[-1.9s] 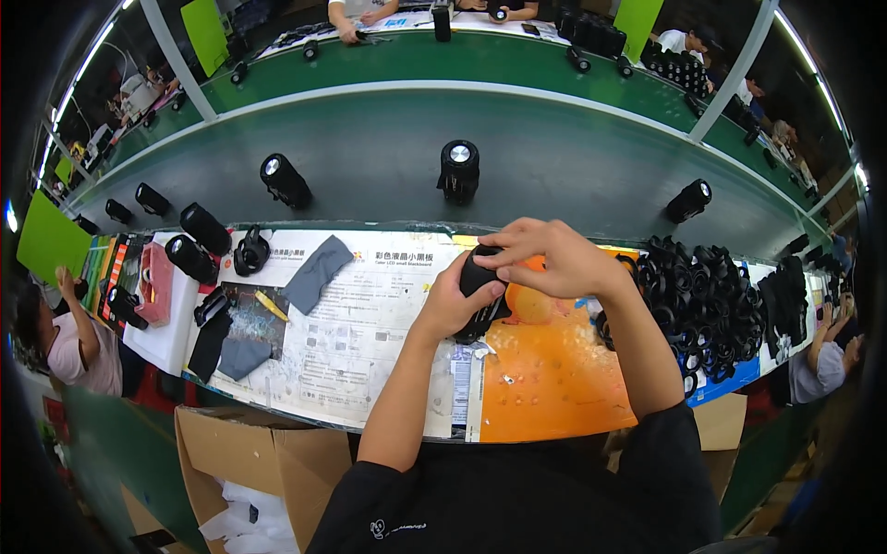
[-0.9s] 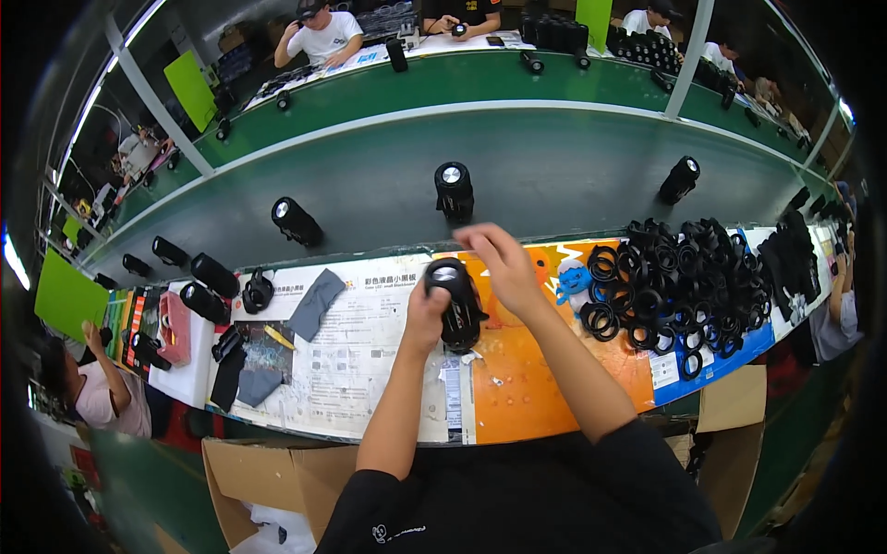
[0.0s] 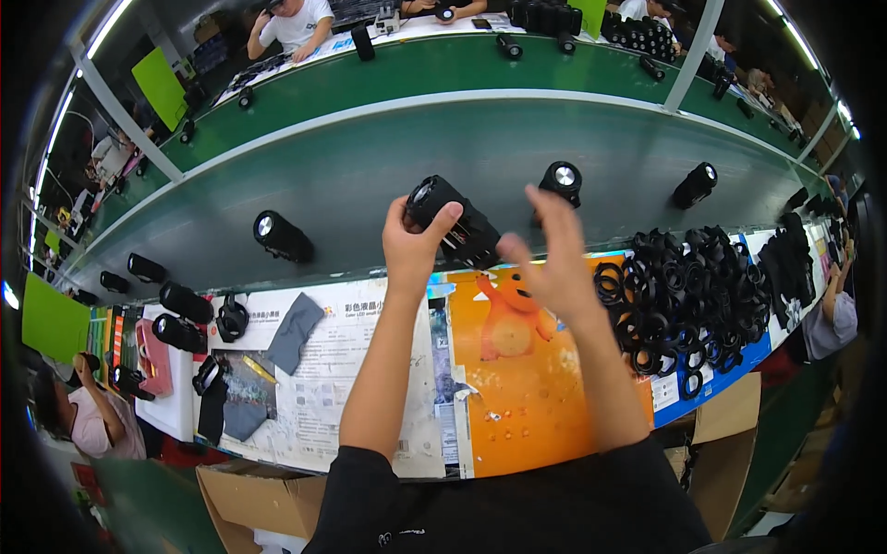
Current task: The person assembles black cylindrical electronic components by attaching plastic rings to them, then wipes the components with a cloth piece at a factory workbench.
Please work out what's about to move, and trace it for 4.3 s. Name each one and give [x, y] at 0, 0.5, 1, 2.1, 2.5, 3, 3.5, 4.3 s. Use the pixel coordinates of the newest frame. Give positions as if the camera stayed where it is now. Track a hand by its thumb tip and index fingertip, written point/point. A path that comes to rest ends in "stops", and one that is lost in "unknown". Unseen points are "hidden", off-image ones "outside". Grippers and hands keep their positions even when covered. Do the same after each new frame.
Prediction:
black cylindrical speaker: [455, 222] [434, 312] [425, 320] [441, 328] [437, 331] [445, 334] [452, 340] [438, 356]
black plastic ring: hidden hidden hidden hidden [578, 291] [516, 299] [457, 294] [449, 305]
left hand: [457, 204]/[431, 198] [419, 294]/[419, 276] [400, 320]/[419, 281] [432, 308]/[435, 283] [432, 310]/[434, 279] [456, 318]/[452, 284] [479, 322]/[463, 285] [481, 325]/[465, 288]
right hand: [503, 245]/[531, 190] [449, 357]/[461, 307] [440, 367]/[456, 315] [600, 272]/[581, 262] [591, 290]/[598, 275] [526, 304]/[523, 295] [473, 297]/[472, 293] [467, 315]/[443, 309]

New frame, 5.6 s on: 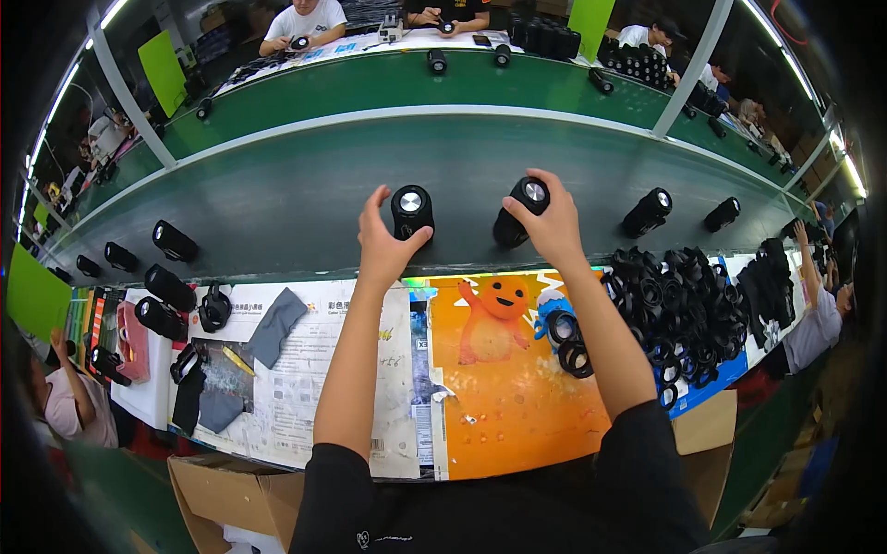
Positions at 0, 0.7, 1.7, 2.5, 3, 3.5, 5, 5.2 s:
black cylindrical speaker: [521, 212] [644, 255] stops
black cylindrical speaker: [412, 216] [414, 307] [400, 341] [419, 336] [419, 347] [424, 347] [412, 347] [414, 348]
black plastic ring: hidden hidden hidden [593, 297] [585, 287] [485, 304] [495, 312] [495, 312]
left hand: [426, 228]/[384, 188] [400, 288]/[397, 266] [394, 328]/[407, 295] [407, 323]/[413, 292] [431, 328]/[438, 296] [441, 326]/[438, 296] [409, 332]/[420, 299] [415, 336]/[423, 301]
right hand: [508, 201]/[531, 173] [431, 337]/[445, 295] [419, 376]/[430, 331] [425, 370]/[428, 340] [585, 279]/[577, 268] [495, 314]/[494, 299] [424, 384]/[442, 341] [425, 385]/[440, 347]

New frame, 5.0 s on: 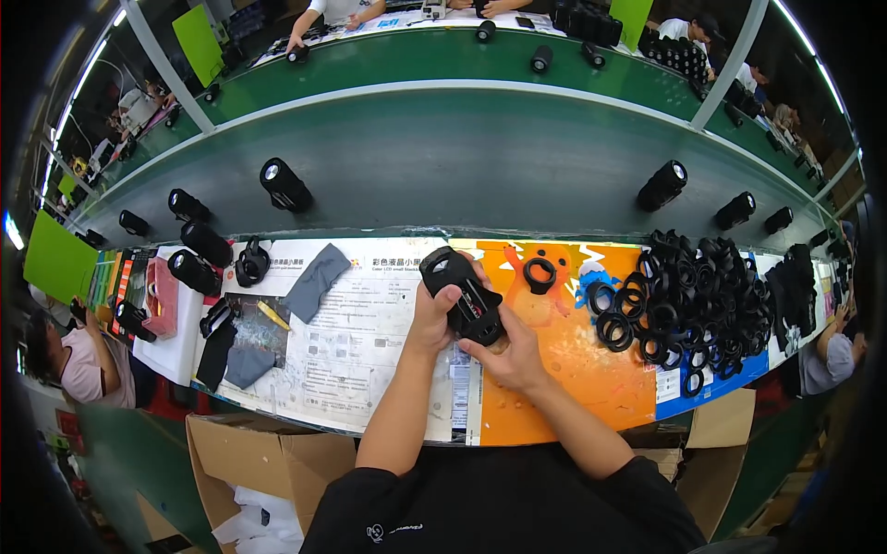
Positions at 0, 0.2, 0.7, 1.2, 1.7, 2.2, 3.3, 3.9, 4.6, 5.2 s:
black cylindrical speaker: [463, 296] [466, 299] [472, 306] [473, 313] [466, 311] [480, 310] [473, 316] [481, 320] [458, 258] [552, 158]
black cylindrical speaker: [286, 184] [286, 184] [286, 184] [286, 184] [286, 184] [286, 184] [286, 184] [286, 184] [286, 184] [405, 161]
black plastic ring: [539, 274] [539, 274] [539, 274] [541, 273] [540, 275] [493, 259] [490, 277] hidden hidden hidden
left hand: [456, 287]/[466, 258] [462, 291]/[469, 260] [470, 290]/[475, 263] [487, 297]/[482, 264] [488, 288]/[481, 261] [510, 300]/[498, 263] [514, 298]/[500, 258] [514, 314]/[500, 270] [407, 229]/[452, 225] [422, 170]/[390, 149]
right hand: [463, 345]/[483, 304] [463, 346]/[481, 310] [467, 343]/[483, 313] [542, 288]/[543, 274] [544, 292]/[542, 280] [510, 254]/[504, 255] [519, 294]/[483, 284] [437, 281]/[430, 280] [512, 256]/[486, 265] [546, 156]/[567, 126]

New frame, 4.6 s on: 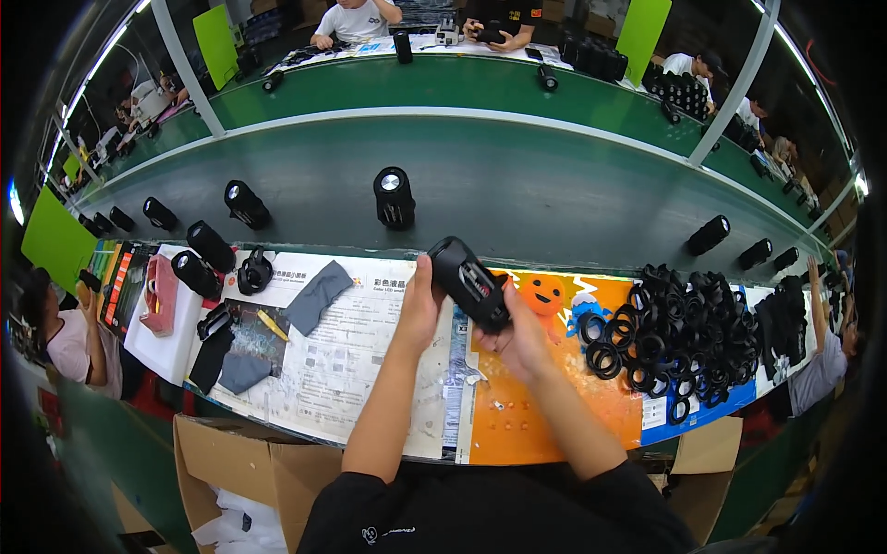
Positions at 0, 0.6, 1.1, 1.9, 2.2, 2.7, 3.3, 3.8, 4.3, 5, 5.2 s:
black cylindrical speaker: [470, 284] [557, 196] [630, 226] stops
black cylindrical speaker: [394, 198] [423, 189] [479, 296] [471, 310] [481, 312] [479, 317] [507, 319] [487, 328] [479, 332] [469, 338] [468, 344]
black plastic ring: hidden hidden hidden hidden hidden hidden [601, 329] [592, 332] [524, 299] [479, 296] [476, 306]
left hand: [416, 252]/[458, 252] [432, 197]/[403, 173] [457, 278]/[446, 258] [443, 308]/[445, 275] [445, 310]/[440, 273] [434, 320]/[452, 289] [447, 315]/[450, 287] [465, 312]/[456, 281] [483, 316]/[481, 283] [495, 325]/[488, 289] [490, 321]/[487, 287]
right hand: [513, 285]/[487, 293] [551, 192]/[573, 164] [467, 334]/[498, 286] [446, 361]/[463, 313] [451, 358]/[473, 307] [448, 369]/[456, 332] [447, 369]/[458, 321] [589, 318]/[602, 320] [532, 304]/[532, 298] [498, 307]/[494, 297] [498, 312]/[471, 300]

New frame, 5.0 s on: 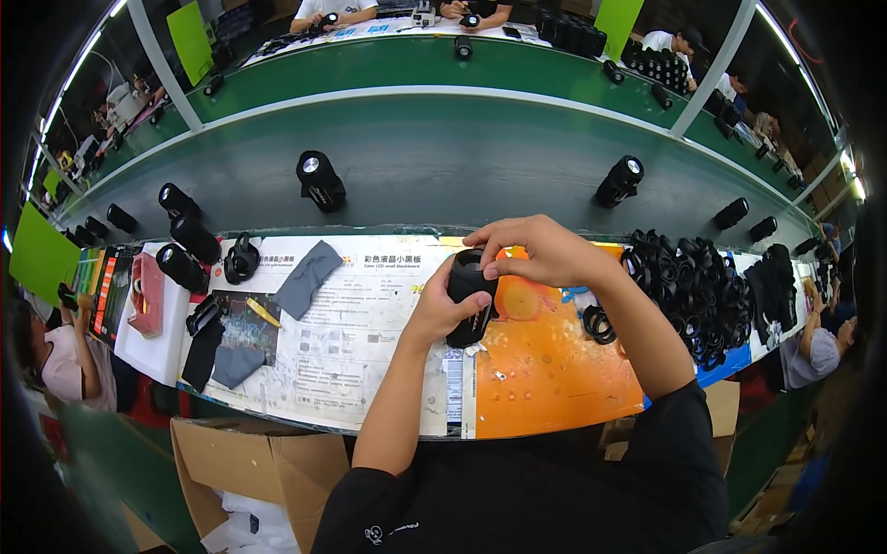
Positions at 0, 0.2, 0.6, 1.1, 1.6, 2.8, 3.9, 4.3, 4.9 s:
black cylindrical speaker: [470, 298] [470, 301] [467, 301] [472, 304] [464, 280] [625, 179] stops
black cylindrical speaker: [322, 181] [322, 181] [322, 181] [322, 181] [322, 181] [459, 241] [445, 266] [450, 269] [460, 276]
left hand: [489, 293]/[478, 258] [484, 287]/[477, 256] [477, 288]/[472, 260] [478, 299]/[471, 269] [400, 251]/[449, 244] [421, 233]/[413, 229] [426, 274]/[433, 239] [439, 277]/[438, 242] [421, 274]/[425, 243]
right hand: [491, 273]/[486, 263] [492, 277]/[463, 267] [485, 284]/[455, 273] [407, 266]/[414, 272] [485, 250]/[470, 244] [451, 286]/[478, 242] [442, 319]/[452, 273] [443, 319]/[450, 275] [432, 323]/[444, 272]

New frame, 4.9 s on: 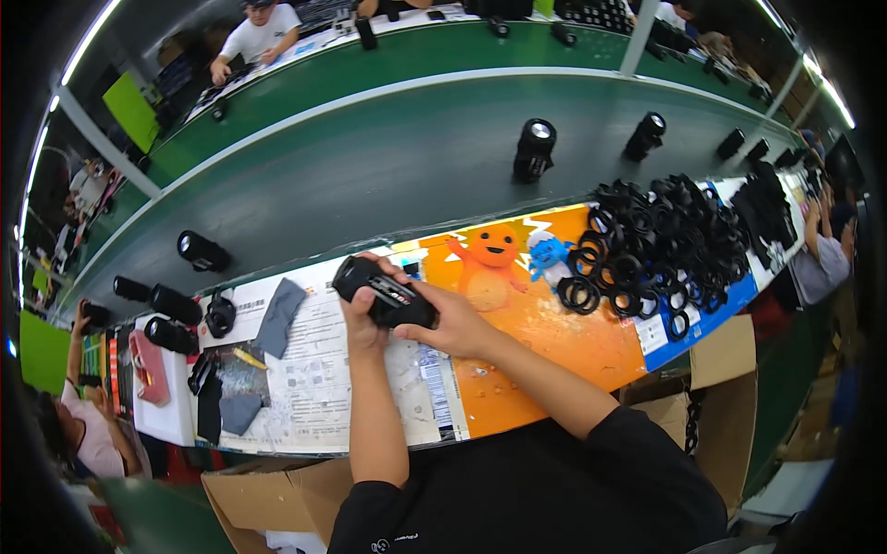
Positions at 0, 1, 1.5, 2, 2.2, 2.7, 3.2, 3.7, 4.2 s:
black cylindrical speaker: [385, 295] [389, 302] [400, 303] [381, 314] [379, 315] [372, 313] [369, 308] [402, 326] [400, 303]
black plastic ring: hidden [491, 253] [421, 258] [421, 263] [420, 265] [422, 272] [419, 272] hidden hidden
left hand: [371, 291]/[373, 258] [401, 291]/[404, 244] [441, 291]/[429, 263] [437, 289]/[429, 257] [438, 290]/[432, 257] [444, 298]/[430, 251] [441, 294]/[430, 251] [450, 304]/[438, 277] [377, 263]/[424, 260]
right hand: [397, 335]/[402, 280] [500, 272]/[496, 256] [438, 256]/[437, 257] [440, 278]/[426, 266] [449, 279]/[406, 271] [454, 283]/[413, 282] [443, 292]/[409, 286] [357, 298]/[353, 297] [410, 203]/[394, 201]

